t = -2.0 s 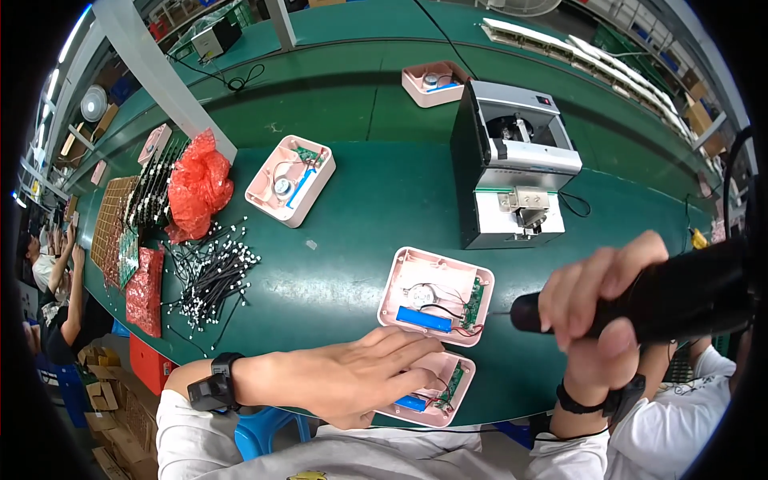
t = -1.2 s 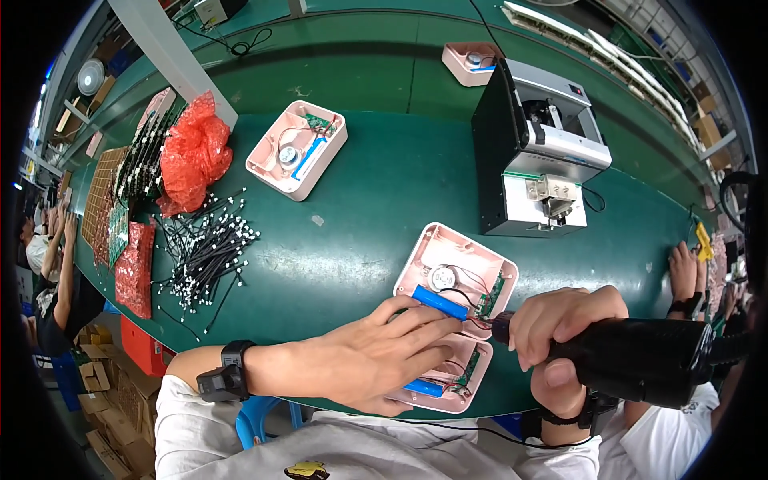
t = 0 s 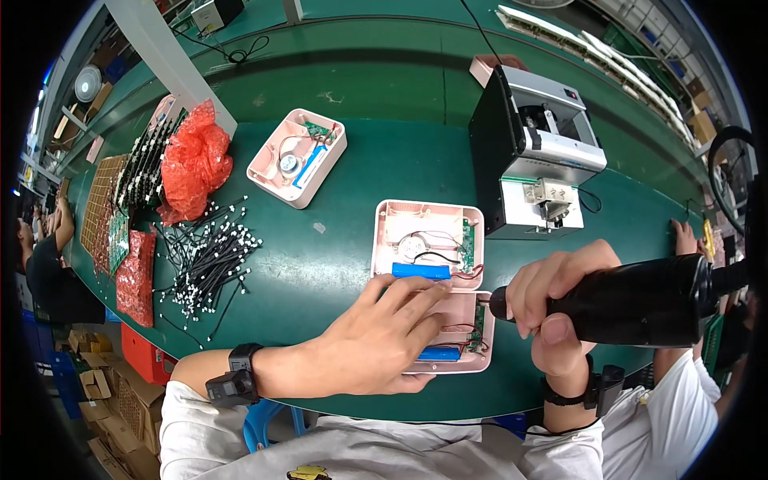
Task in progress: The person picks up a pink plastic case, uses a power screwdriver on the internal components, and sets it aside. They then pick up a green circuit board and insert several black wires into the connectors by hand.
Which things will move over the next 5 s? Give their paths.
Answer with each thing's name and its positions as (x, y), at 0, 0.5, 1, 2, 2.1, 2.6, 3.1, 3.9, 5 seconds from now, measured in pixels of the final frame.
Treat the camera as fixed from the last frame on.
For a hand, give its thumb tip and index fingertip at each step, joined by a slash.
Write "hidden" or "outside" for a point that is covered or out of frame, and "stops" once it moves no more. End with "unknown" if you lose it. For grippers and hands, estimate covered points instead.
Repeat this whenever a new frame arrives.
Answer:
black power screwdriver: (606, 302) (662, 272) (647, 287) (628, 257) (691, 241) (681, 246) (614, 266) (689, 253) (600, 338)
pink plastic case: (430, 244) (423, 235) (418, 200) (420, 177) (416, 106) (488, 59) stops
pink plastic case: (438, 332) (443, 332) (413, 297) (408, 279) (409, 178) (408, 73) stops
pink plastic case: (296, 157) (296, 157) (296, 157) (296, 157) (296, 157) (421, 266) (447, 308) (451, 305) (452, 302)
left hand: (425, 371)/(436, 323) (422, 365)/(437, 315) (417, 327)/(428, 271) (427, 300)/(427, 240) (406, 199)/(390, 136) (415, 304)/(418, 218) (430, 344)/(455, 265) (454, 341)/(463, 256) (452, 341)/(467, 257)
right hand: (539, 334)/(561, 277) (650, 279)/(657, 246) (635, 295)/(634, 257) (606, 288)/(607, 243) (690, 227)/(682, 196) (667, 227)/(661, 209) (526, 283)/(561, 245) (685, 219)/(687, 208) (537, 369)/(566, 309)

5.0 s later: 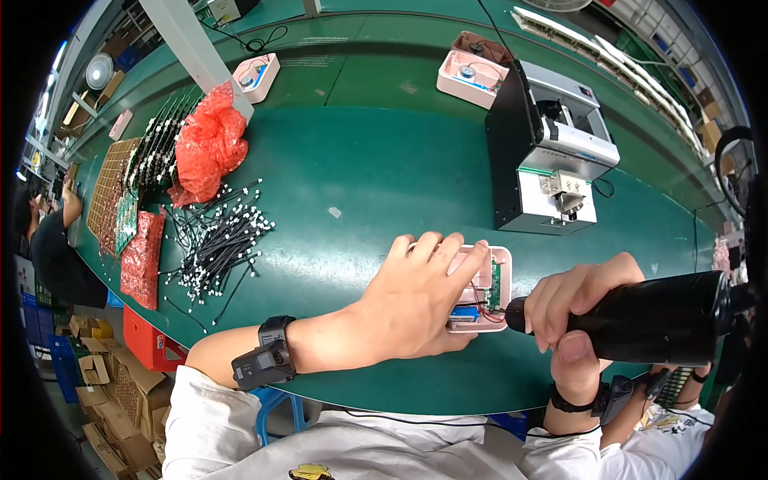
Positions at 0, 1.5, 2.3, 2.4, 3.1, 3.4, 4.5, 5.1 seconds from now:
black power screwdriver: (618, 318) (605, 238) (635, 187) (680, 216) (675, 216) (620, 226) (691, 217) (649, 300)
pink plastic case: (466, 289) (439, 34) stops
pink plastic case: (256, 77) (287, 73) (485, 291) (500, 297) (475, 287) stops
left hand: (462, 332)/(480, 247) (292, 77)/(257, 71) (423, 324)/(455, 241) (447, 331)/(470, 251) (456, 329)/(478, 249) (459, 330)/(482, 252) (466, 323)/(482, 241) (463, 326)/(482, 240)
right hand: (559, 346)/(583, 292) (562, 257)/(589, 242) (601, 182)/(604, 189) (643, 198)/(641, 200) (664, 204)/(639, 204) (565, 229)/(570, 222) (677, 195)/(656, 191) (612, 333)/(604, 281)

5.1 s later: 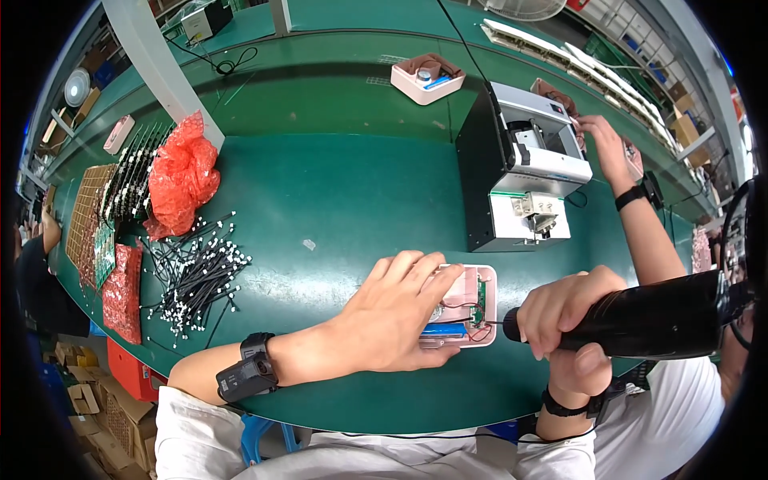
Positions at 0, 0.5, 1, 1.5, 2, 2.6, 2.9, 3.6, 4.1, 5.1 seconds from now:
black power screwdriver: (624, 319) (605, 337) (596, 325) (576, 270) (484, 267) (484, 271) (491, 275) stops
pink plastic case: (452, 306) (454, 309) (451, 304) (324, 88) stops
green circuit board panel: (104, 253) (104, 253) (104, 253) (104, 253) (110, 247) (94, 270) (103, 307) (385, 319) (385, 319) (390, 309)
black wire with white plugs: hidden hidden hidden hidden hidden hidden hidden hidden (183, 249) (361, 305)
left hand: (444, 348)/(457, 266) (442, 350)/(458, 268) (443, 343)/(453, 265) (300, 199)/(271, 149) (130, 255)/(92, 264) (97, 300)/(70, 283) (95, 372)/(82, 300) (220, 263)/(212, 253) (168, 226)/(171, 227) (406, 355)/(411, 354)
right hand: (585, 360)/(578, 307) (523, 386)/(544, 333) (539, 363)/(541, 318) (548, 275)/(564, 245) (485, 282)/(494, 253) (487, 302)/(491, 276) (484, 306)/(486, 282) (438, 332)/(439, 315) (443, 328)/(445, 314) (414, 374)/(410, 375)

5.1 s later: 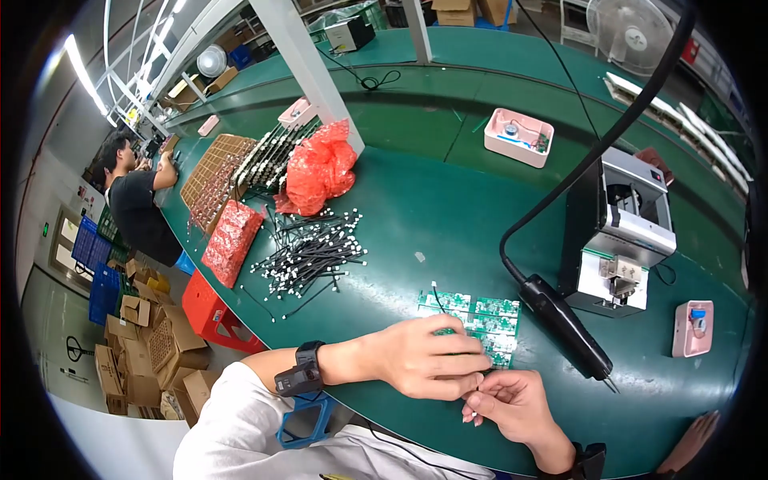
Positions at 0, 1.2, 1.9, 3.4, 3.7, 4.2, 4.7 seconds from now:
green circuit board panel: (470, 329) (479, 412) (485, 389) (484, 378) (477, 375) (483, 384) (478, 382)
black wire with white plugs: (448, 317) (576, 335) (507, 310) (490, 292) stops
black wire with white plugs: hidden (397, 342) (394, 352) (384, 349) (561, 375) (553, 364) (530, 326)
left hand: (468, 374)/(472, 373) (439, 430)/(468, 377) (463, 414)/(471, 357) (451, 407)/(478, 346) (445, 424)/(463, 365) (451, 412)/(473, 353) (433, 409)/(451, 351)
right hand: (467, 395)/(463, 395) (540, 355)/(541, 352) (490, 350)/(490, 343) (479, 382)/(471, 372) (528, 377)/(530, 369) (528, 369)/(530, 364) (512, 366)/(520, 356)

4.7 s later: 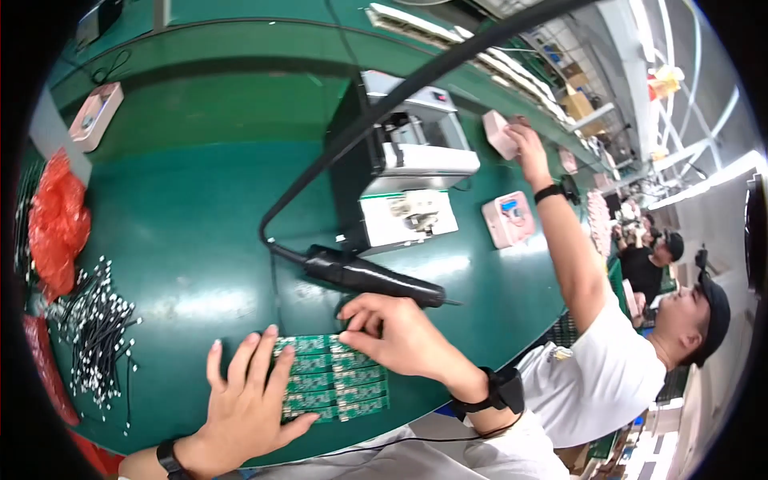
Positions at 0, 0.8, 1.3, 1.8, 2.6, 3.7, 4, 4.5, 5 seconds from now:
black wire with white plugs: hidden hidden hidden hidden (318, 353) (391, 356) (390, 368) (349, 335) (345, 302)
left hand: (313, 416)/(282, 356) (90, 329)/(76, 304) unknown
right hand: (350, 337)/(351, 323) (336, 331)/(340, 322) (334, 332)/(339, 320) (306, 383)/(292, 366) (386, 333)/(380, 324) (359, 352)/(359, 348) (364, 356)/(364, 353) (346, 356)/(352, 349) (342, 351)/(353, 345)

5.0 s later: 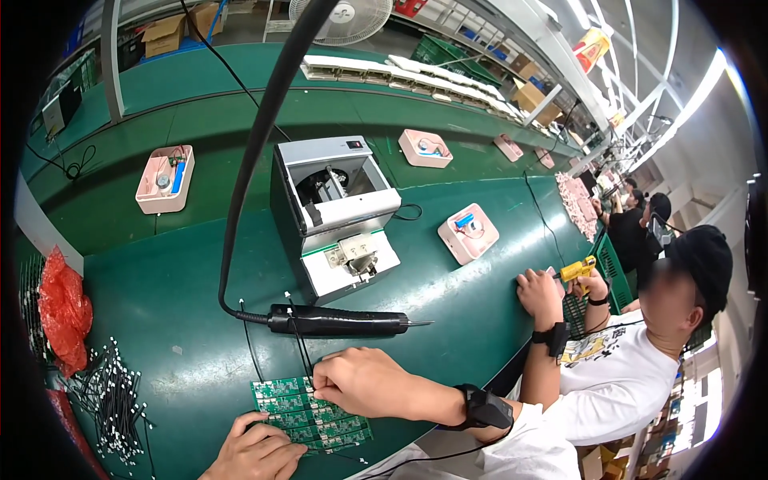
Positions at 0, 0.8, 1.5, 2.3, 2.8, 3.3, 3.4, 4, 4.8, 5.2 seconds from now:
pink plastic case: (166, 179) (166, 179) (207, 162) (128, 285) stops
green circuit board panel: (310, 415) (312, 415) (312, 415) (312, 415) (303, 420) (283, 427) (284, 426) (298, 419) (305, 419) (306, 419)
black wire with white plugs: (336, 454) (299, 441) (420, 361) (414, 387) (347, 414) (326, 414) (323, 416) (275, 347) (270, 358) (270, 358)
black wire with white plugs: hidden hidden (330, 428) (330, 428) (330, 428) (330, 428) (330, 428) (330, 428) (336, 421) (326, 410)
left hand: (294, 457)/(299, 450) (278, 437)/(277, 427) (228, 182)/(180, 162) (207, 371)/(169, 334) (314, 449)/(282, 403) (316, 448)/(284, 402) (317, 448)/(285, 402) (314, 451)/(279, 402) (314, 449)/(279, 403) (320, 463)/(308, 439)
right hand: (320, 393)/(329, 386) (317, 448)/(320, 438) (405, 366)/(404, 364) (371, 401)/(371, 397) (311, 415)/(306, 413) (308, 405)/(298, 401) (309, 405)/(300, 401) (305, 393)/(308, 388) (359, 406)/(342, 405) (361, 373)/(347, 375)

